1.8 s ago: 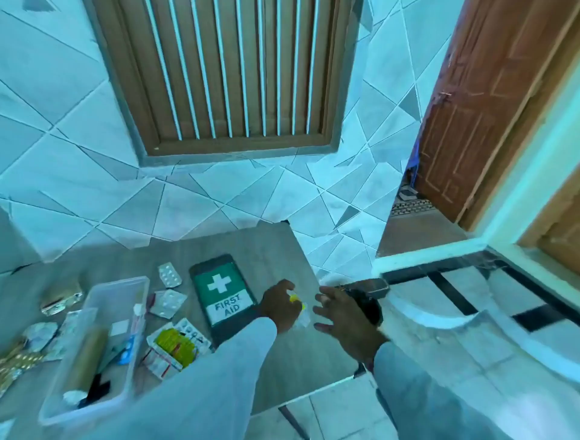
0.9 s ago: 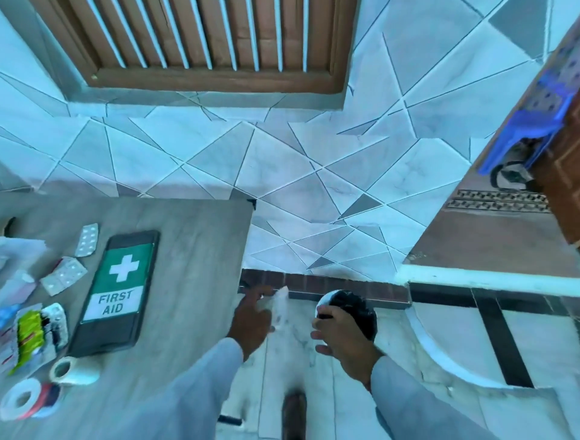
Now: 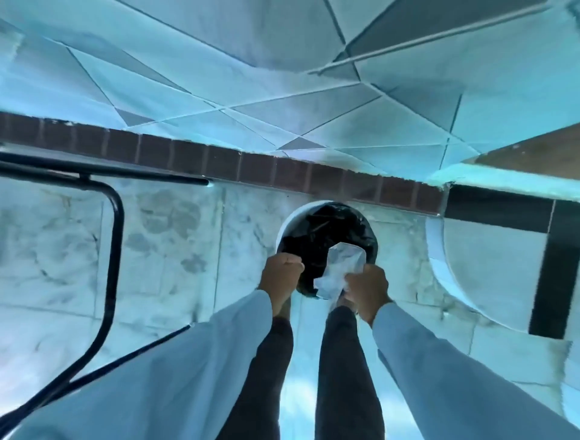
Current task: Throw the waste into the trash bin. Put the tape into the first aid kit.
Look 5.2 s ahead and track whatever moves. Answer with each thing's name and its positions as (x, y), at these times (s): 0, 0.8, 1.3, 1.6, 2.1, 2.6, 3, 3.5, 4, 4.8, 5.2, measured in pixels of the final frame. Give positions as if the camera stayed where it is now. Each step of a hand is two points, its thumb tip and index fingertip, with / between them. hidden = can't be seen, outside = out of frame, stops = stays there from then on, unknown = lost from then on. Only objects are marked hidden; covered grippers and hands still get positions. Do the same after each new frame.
clear plastic wrapper: (341, 269) (319, 254) (319, 254) (319, 254) hidden hidden hidden hidden hidden hidden hidden
left hand: (301, 267)/(305, 262) (306, 239)/(318, 232) unknown
right hand: (347, 280)/(346, 280) (331, 242)/(338, 251) unknown

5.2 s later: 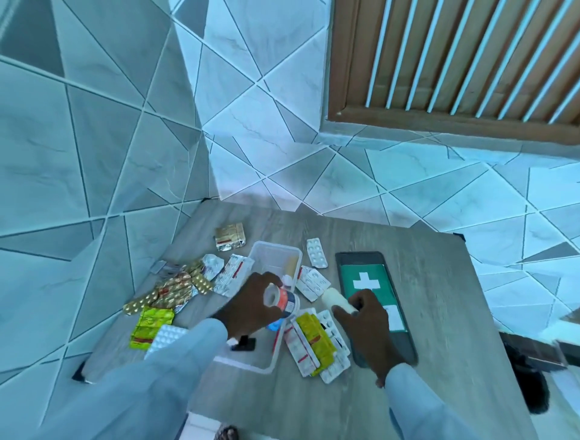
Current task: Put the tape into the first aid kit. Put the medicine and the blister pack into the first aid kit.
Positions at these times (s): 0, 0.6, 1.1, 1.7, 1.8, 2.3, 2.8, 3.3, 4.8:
red and white tape roll: (282, 299) (269, 263) (268, 261) stops
white gauze roll: (337, 301) (296, 264) (285, 255) (283, 262) (283, 263) (280, 261) (281, 268) stops
long brown bandage roll: (242, 311) (242, 311) (242, 311) (242, 311) (242, 311) (242, 311) (241, 315) (247, 296) (253, 279)
yellow and white blister pack pair: (158, 333) (158, 333) (158, 333) (158, 333) (158, 333) (158, 333) (158, 333) (158, 333) (213, 300)
left hand: (282, 313)/(282, 286) (258, 270)/(264, 247) (254, 254)/(262, 245) (254, 259)/(265, 244) (255, 258)/(266, 245) (256, 260)/(264, 244) (222, 258)/(229, 252) (192, 297)/(204, 287) (203, 309)/(209, 293)
right hand: (334, 308)/(350, 308) (285, 265)/(299, 268) (274, 257)/(285, 254) (268, 284)/(277, 273) (271, 285)/(278, 276) (277, 271)/(280, 261) (239, 304)/(246, 277) (241, 315)/(249, 290) (222, 304)/(228, 288)

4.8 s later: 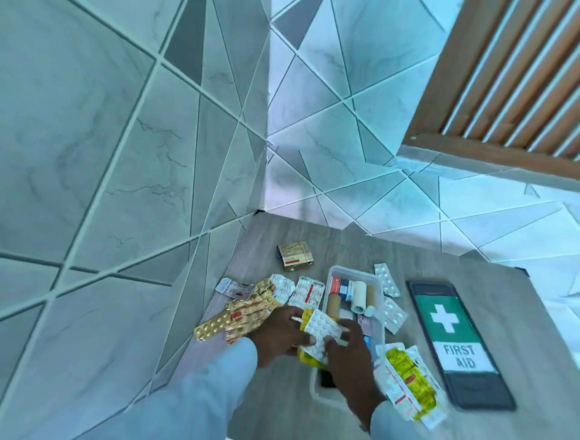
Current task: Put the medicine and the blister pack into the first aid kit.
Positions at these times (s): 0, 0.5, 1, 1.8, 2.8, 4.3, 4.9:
yellow and white blister pack pair: (321, 337) (361, 358) (378, 357) (387, 340) hidden hidden hidden
stack of yellow and white medicine strips: (410, 382) (410, 382) (401, 376) (394, 373) (366, 334) (355, 337) (355, 337)
bunch of gold blister packs: (241, 316) (241, 316) (241, 316) (241, 316) (241, 316) (255, 313) (262, 316)
left hand: (310, 346)/(308, 326) (342, 338)/(338, 318) (345, 374)/(359, 344) (364, 358)/(361, 327) (338, 315)/(345, 304) (241, 334)/(230, 297) (269, 318)/(250, 294)
right hand: (328, 340)/(334, 324) (373, 356)/(365, 342) (410, 398)/(420, 378) (385, 379)/(410, 358) (360, 328)/(370, 318) (268, 315)/(283, 297) (272, 316)/(263, 307)

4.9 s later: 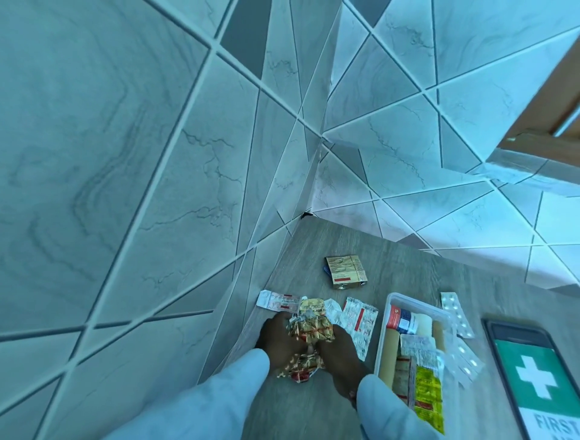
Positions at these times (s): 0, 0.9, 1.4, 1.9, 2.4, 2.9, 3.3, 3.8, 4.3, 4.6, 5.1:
bunch of gold blister packs: (306, 342) (426, 379) (428, 373) stops
bunch of crumpled silver and gold pill strips: (324, 308) (324, 308) (324, 308) (325, 317) (326, 319) (319, 309) (370, 304) (430, 344) (425, 330) stops
left hand: (316, 351)/(294, 314) (387, 356)/(404, 335) (399, 384)/(404, 344) (322, 343)/(318, 288) (319, 348)/(321, 301) (312, 322)/(318, 303) (348, 322)/(362, 309) (405, 353)/(418, 323) (409, 341)/(408, 324) (412, 351)/(411, 315) (412, 347)/(407, 317)
right hand: (318, 346)/(309, 335) (435, 388)/(435, 362) (420, 419)/(417, 392) (474, 371)/(473, 356) (442, 321)/(442, 308) (413, 317)/(410, 303) (401, 308)/(398, 307) (444, 360)/(445, 344) (426, 361)/(424, 338) (433, 365)/(419, 332) (436, 358)/(425, 338)

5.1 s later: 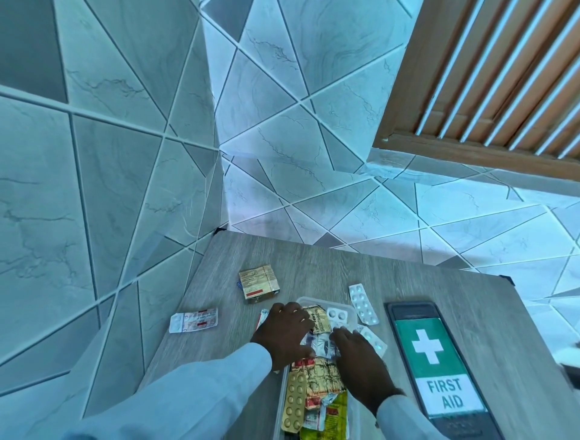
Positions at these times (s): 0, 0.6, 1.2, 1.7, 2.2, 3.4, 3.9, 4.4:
small white and pink medicine packet: (194, 320) (177, 323) (252, 308) (313, 393) (311, 385) hidden hidden hidden
silver blister pack: (373, 341) (371, 343) (387, 329) (335, 368) (338, 375) hidden hidden hidden
small silver medicine strip: hidden (364, 343) (364, 343) (364, 343) (364, 343) (339, 390) (344, 385) (344, 385)
silver medicine strip with red stripe: (264, 318) (264, 318) (264, 318) (264, 318) (277, 340) (311, 380) (321, 387) (321, 387)
left hand: (315, 349)/(313, 319) (218, 328)/(224, 295) (264, 315)/(250, 293) (318, 353)/(310, 341) (273, 360)/(263, 319) (294, 368)/(297, 370) (292, 329)/(288, 320) (264, 304)/(264, 265)
right hand: (339, 354)/(329, 337) (368, 354)/(380, 332) (401, 328)/(397, 333) (335, 368)/(336, 353) (359, 352)/(371, 343) (344, 392)/(343, 386) (355, 337)/(362, 335) (351, 315)/(364, 295)

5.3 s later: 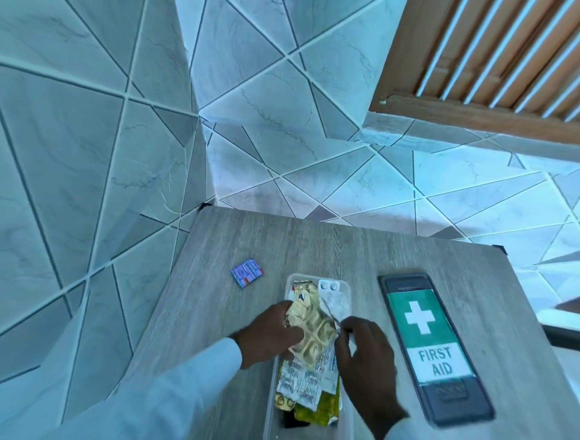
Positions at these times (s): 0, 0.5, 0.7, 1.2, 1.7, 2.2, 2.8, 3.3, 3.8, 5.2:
large gold blister pack: (310, 328) (300, 392) (307, 403) (317, 415) (300, 427) (294, 418) stops
narrow white blister pack: (333, 319) (327, 374) (334, 387) (339, 404) (315, 402) (315, 416) (314, 415) (315, 417) (317, 419) (317, 408)
left hand: (302, 333)/(301, 312) (310, 350)/(317, 340) (312, 363)/(318, 355) (301, 391)/(301, 355) (312, 409)/(296, 381) (292, 424)/(295, 376) outside/(294, 380) (288, 434)/(301, 371) (305, 413)/(305, 379) (257, 281)/(256, 267)
right hand: (343, 337)/(342, 331) (311, 413)/(314, 407) (323, 434)/(322, 411) (347, 422)/(344, 419) outside outside/(332, 431) outside/(330, 417) (318, 430)/(318, 367) outside/(324, 405) (305, 322)/(304, 306)

